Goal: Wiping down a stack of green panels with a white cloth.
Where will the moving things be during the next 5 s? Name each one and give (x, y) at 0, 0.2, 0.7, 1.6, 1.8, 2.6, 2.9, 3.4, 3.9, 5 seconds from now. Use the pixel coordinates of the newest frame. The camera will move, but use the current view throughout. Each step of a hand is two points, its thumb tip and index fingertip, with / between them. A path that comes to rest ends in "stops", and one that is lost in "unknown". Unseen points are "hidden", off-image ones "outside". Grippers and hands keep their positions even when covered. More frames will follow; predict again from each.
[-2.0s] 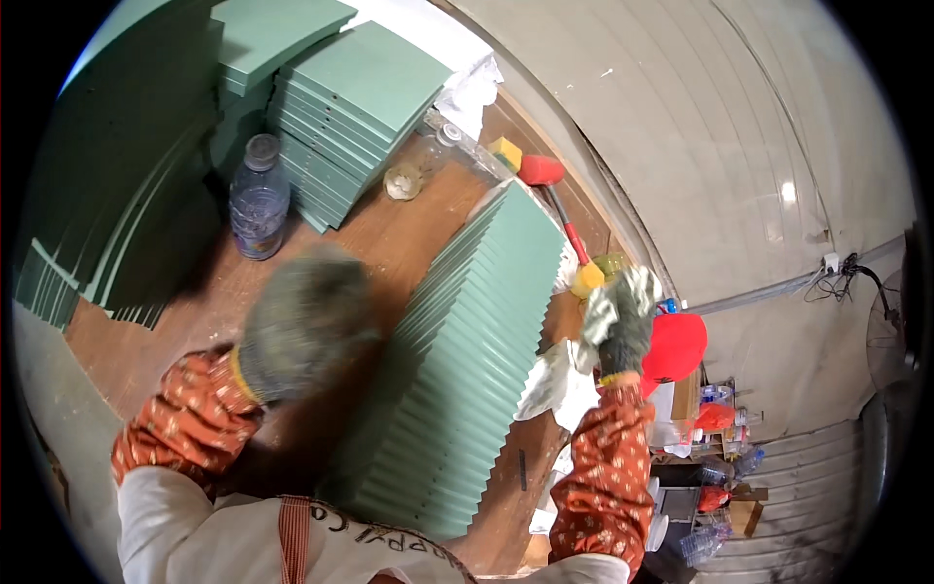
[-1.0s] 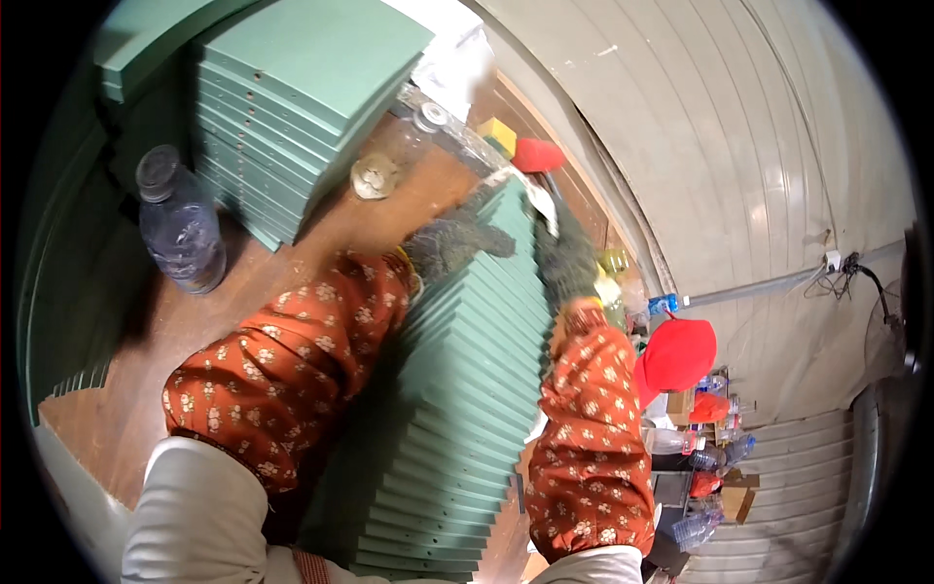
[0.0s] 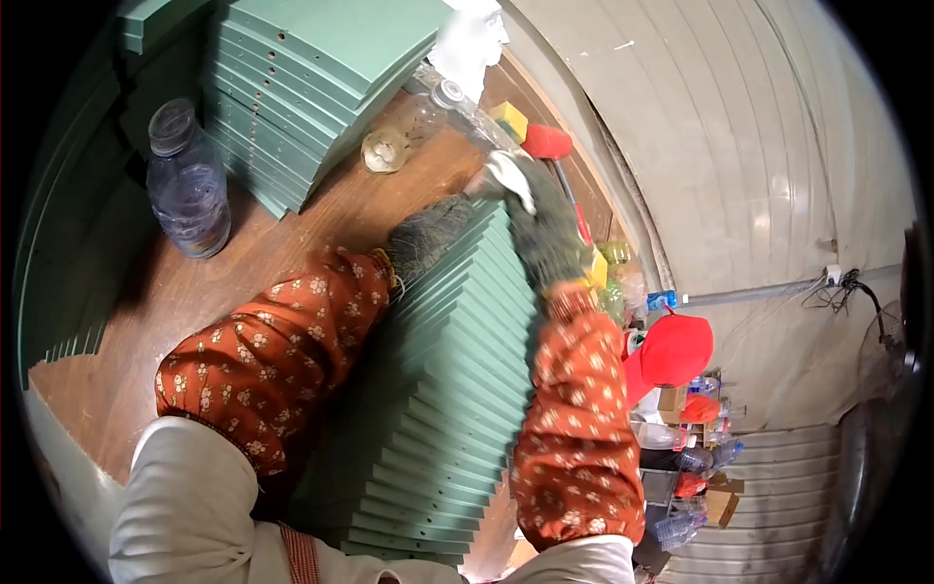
stack of green panels: (445, 380) (445, 369) (442, 372) (452, 372) (461, 370) (444, 373) (459, 375) (460, 366) (446, 387) (442, 405)
stained white wiping cloth: (509, 178) (538, 200) (530, 166) (525, 241) (562, 298) (509, 273) (556, 342) (556, 380) (512, 347) (471, 355)
left hand: (475, 236)/(468, 224) (468, 233)/(464, 219) (461, 232)/(461, 217) (473, 229)/(470, 211) (474, 232)/(475, 213) (473, 235)/(480, 217) (479, 233)/(478, 218) (468, 231)/(461, 221) (418, 367)/(432, 314) (431, 372)/(448, 320)
right hand: (524, 208)/(535, 176) (529, 216)/(543, 192) (521, 172)/(528, 151) (536, 265)/(549, 228) (550, 309)/(561, 278) (522, 304)/(536, 267) (549, 351)/(562, 322) (532, 407)/(547, 370) (516, 366)/(516, 326) (488, 368)/(488, 335)

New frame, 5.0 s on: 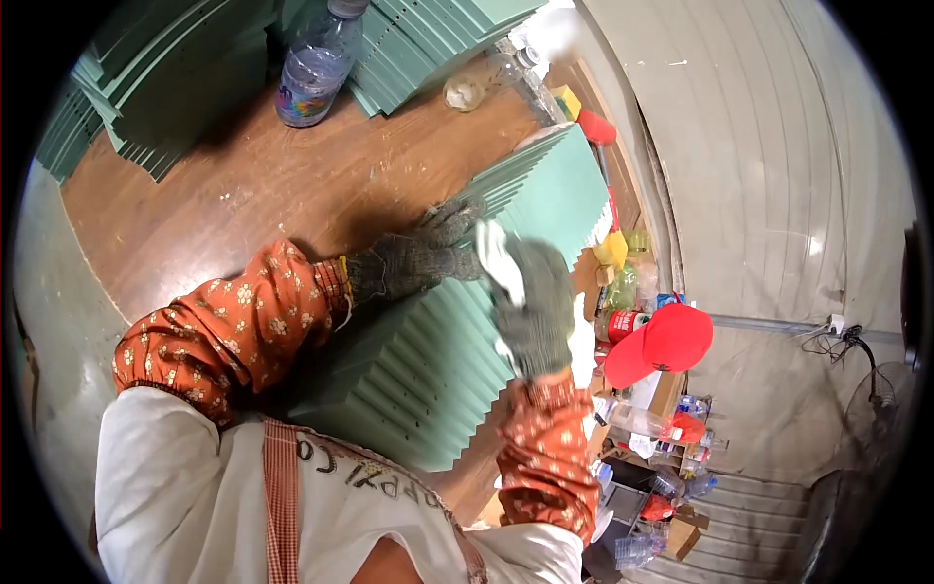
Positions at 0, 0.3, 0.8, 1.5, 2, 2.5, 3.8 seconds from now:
stack of green panels: (460, 314) (466, 309) (468, 302) (482, 296) (475, 291) (477, 286) (465, 271)
stained white wiping cloth: (499, 263) (529, 304) (515, 265) (565, 327) (606, 263) (577, 201) (569, 140)
left hand: (458, 277)/(483, 234) (451, 279)/(475, 247) (434, 275)/(455, 268) (461, 270)/(472, 216) (553, 204)/(537, 152) (557, 205)/(550, 155) (553, 161)/(552, 142)
right hand: (511, 281)/(519, 245) (525, 316)/(532, 284) (512, 285)/(528, 247) (556, 342)/(578, 327) (652, 250)/(656, 244) (572, 184)/(592, 167) (571, 121)/(573, 113)

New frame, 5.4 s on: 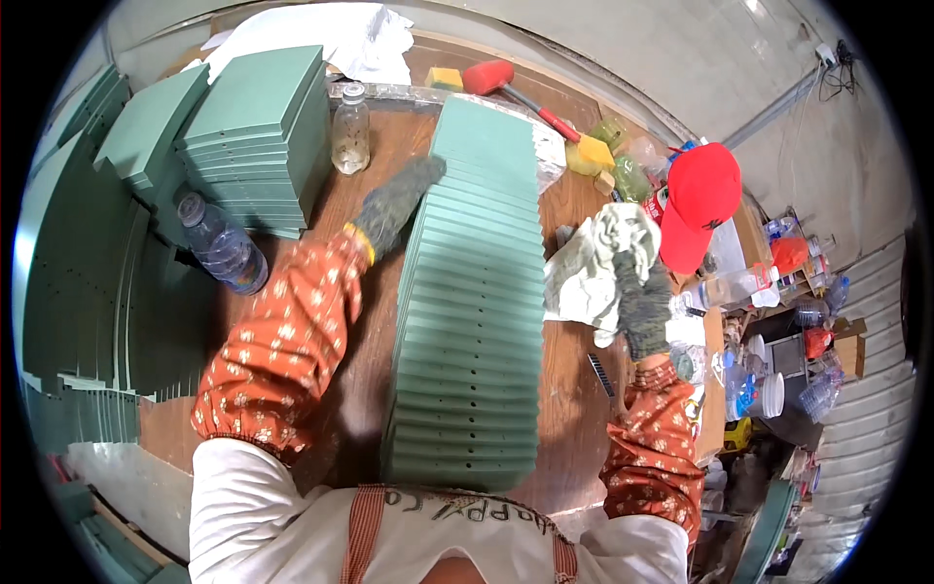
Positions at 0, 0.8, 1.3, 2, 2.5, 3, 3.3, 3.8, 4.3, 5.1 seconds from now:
stack of green panels: (470, 292) (445, 337) (445, 337) (445, 337) (445, 337) (445, 337) (445, 337) (445, 337) (467, 338) (458, 355)
stained white wiping cloth: (601, 263) (552, 292) (483, 379) (568, 307) (548, 287) (551, 207) (425, 239) (403, 224) (439, 219) (390, 320)
clear plastic bottle with blue label: (225, 247) (225, 247) (203, 238) (491, 213) (418, 225) (194, 299) (200, 296) (197, 306) stops
left hand: (431, 183)/(441, 167) (349, 341)/(356, 304) (234, 238)/(179, 224) (530, 244)/(587, 211) (451, 228)/(477, 180) (231, 300)/(189, 269) (229, 300)/(181, 277) (330, 358)/(303, 324) (427, 494)/(386, 387) (434, 493)/(379, 407)
right hand: (622, 255)/(625, 241) (550, 301)/(555, 293) (490, 382)/(505, 336) (556, 316)/(537, 297) (559, 296)/(534, 276) (550, 227)/(545, 207) (435, 252)/(431, 194) (412, 240)/(409, 185) (445, 240)/(454, 181) (419, 333)/(385, 285)

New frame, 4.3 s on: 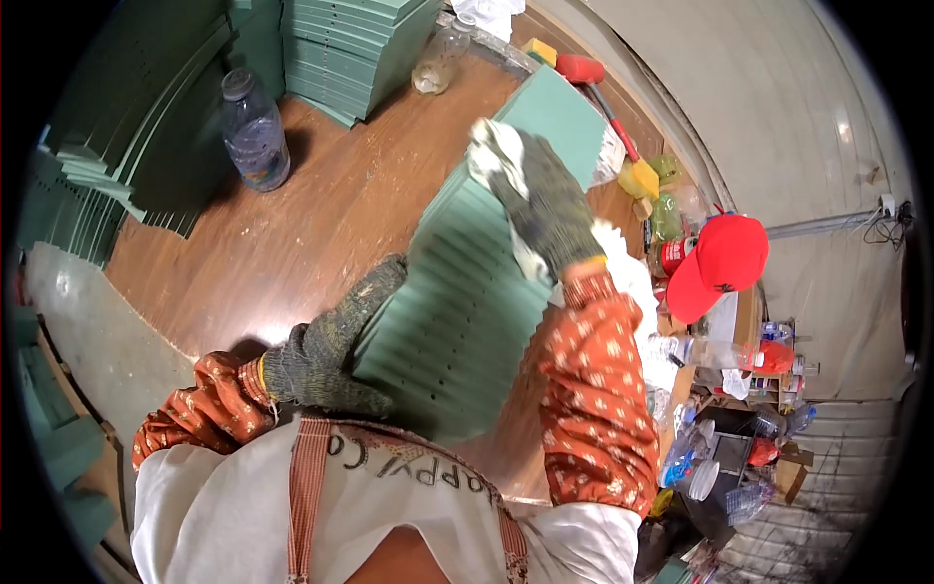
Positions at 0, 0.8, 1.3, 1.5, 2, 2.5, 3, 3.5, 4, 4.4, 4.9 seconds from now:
stack of green panels: (482, 270) (463, 286) (463, 297) (458, 288) (442, 321) (464, 275) (463, 275) (475, 258) (475, 234) (477, 247) (481, 251)
stained white wiping cloth: (499, 164) (417, 230) (423, 234) (494, 286) (401, 281) (412, 376) (604, 446) (539, 306) (490, 273) (410, 214) (479, 269)
left hand: (387, 397)/(398, 276) (389, 403)/(373, 301) (391, 402)/(374, 301) (385, 399)/(370, 304) (387, 399)/(375, 307) (378, 392)/(370, 307) (357, 264)/(379, 194) (420, 294)/(420, 218) (423, 295)/(420, 220) (394, 301)/(402, 255) (389, 302)/(411, 257)
right hand: (497, 182)/(525, 140) (443, 246)/(437, 190) (449, 252)/(449, 199) (494, 297)/(504, 243) (432, 292)/(409, 245) (437, 378)/(406, 331) (595, 429)/(611, 411) (530, 313)/(543, 277) (505, 285)/(494, 246) (423, 224)/(420, 198) (467, 259)/(455, 243)

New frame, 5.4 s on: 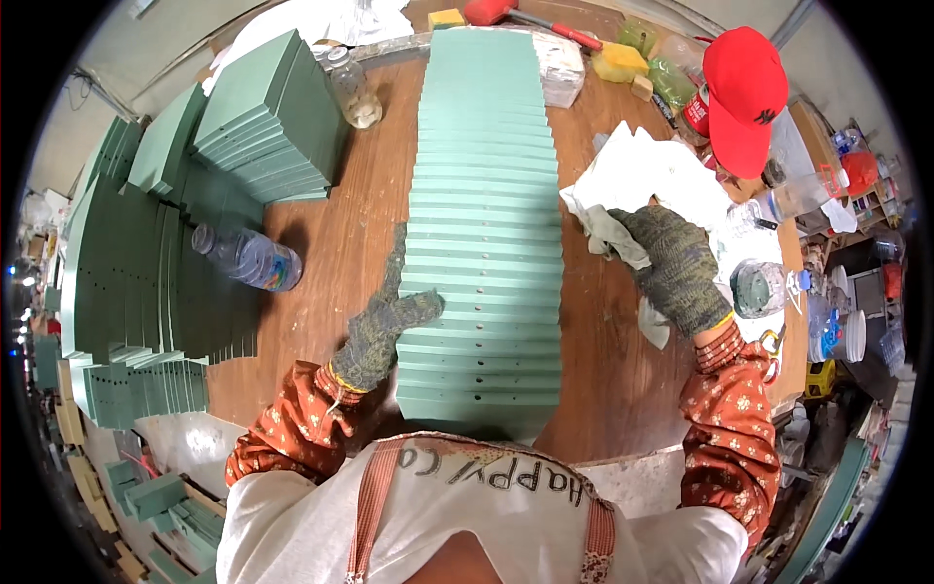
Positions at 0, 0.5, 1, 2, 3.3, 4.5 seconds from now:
stack of green panels: (482, 234) (481, 225) (488, 217) (479, 212) (449, 220) (459, 265)
stained white wiping cloth: (620, 245) (447, 233) (547, 168) (527, 169) (679, 275) (679, 275)
left hand: (433, 303)/(411, 242) (427, 307)/(412, 249) (436, 252)/(415, 189) (445, 237)/(422, 184) (479, 40)/(457, 38) (458, 96)/(444, 86)
right hand: (610, 249)/(595, 222) (467, 224)/(447, 214) (549, 170)/(525, 154) (524, 168)/(516, 162) (589, 414)/(631, 351) (521, 119)/(494, 123)

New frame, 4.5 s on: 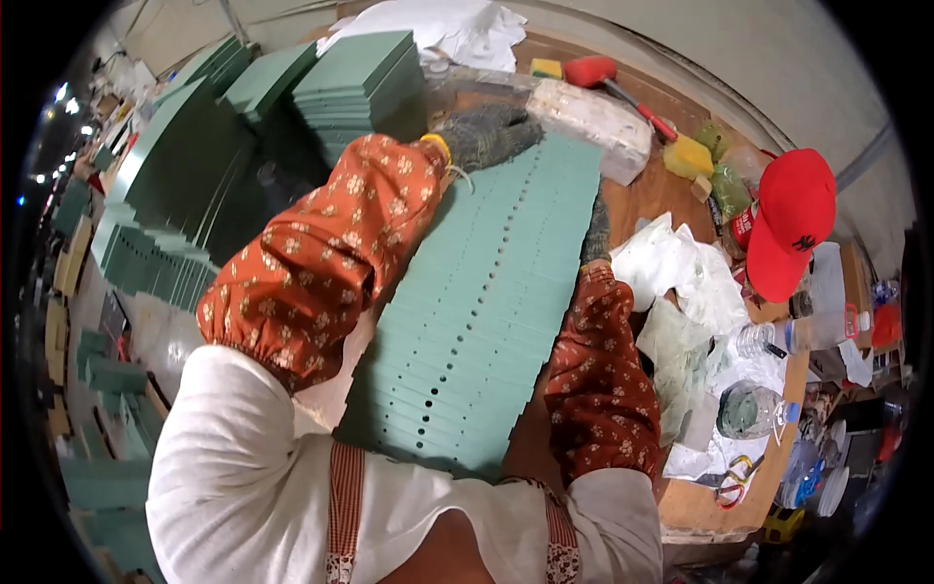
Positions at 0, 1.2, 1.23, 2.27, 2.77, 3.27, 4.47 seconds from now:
stack of green panels: (482, 292) (525, 322) (528, 325) (476, 296) (483, 265) hidden (497, 287)
left hand: (533, 140)/(526, 128) (505, 180)/(518, 165) (504, 179)/(517, 163) unknown
right hand: (584, 183)/(560, 179) (662, 317)/(672, 302) (676, 358)/(684, 342) (545, 333)/(561, 309) (567, 261)/(566, 251) (584, 314)/(592, 285) (595, 321)/(578, 295)

